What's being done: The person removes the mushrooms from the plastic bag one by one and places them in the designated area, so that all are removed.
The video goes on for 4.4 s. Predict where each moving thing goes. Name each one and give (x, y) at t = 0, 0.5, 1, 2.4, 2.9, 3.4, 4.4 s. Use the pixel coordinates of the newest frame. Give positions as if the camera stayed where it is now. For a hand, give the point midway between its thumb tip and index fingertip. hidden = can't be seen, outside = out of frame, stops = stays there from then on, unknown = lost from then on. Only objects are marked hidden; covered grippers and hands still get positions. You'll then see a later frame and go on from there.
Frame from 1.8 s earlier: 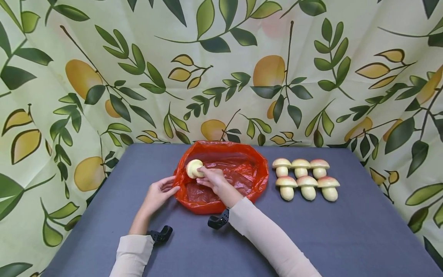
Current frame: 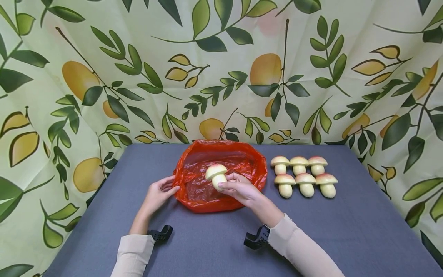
cream mushroom with reddish cap: (217, 175) (229, 177) (245, 182) (282, 199) (287, 200) (290, 203) hidden
left hand: (178, 183) (179, 184) (176, 184) (174, 186) (172, 188) (171, 188) unknown
right hand: (223, 183) (236, 185) (251, 189) (287, 207) (293, 209) (298, 212) unknown

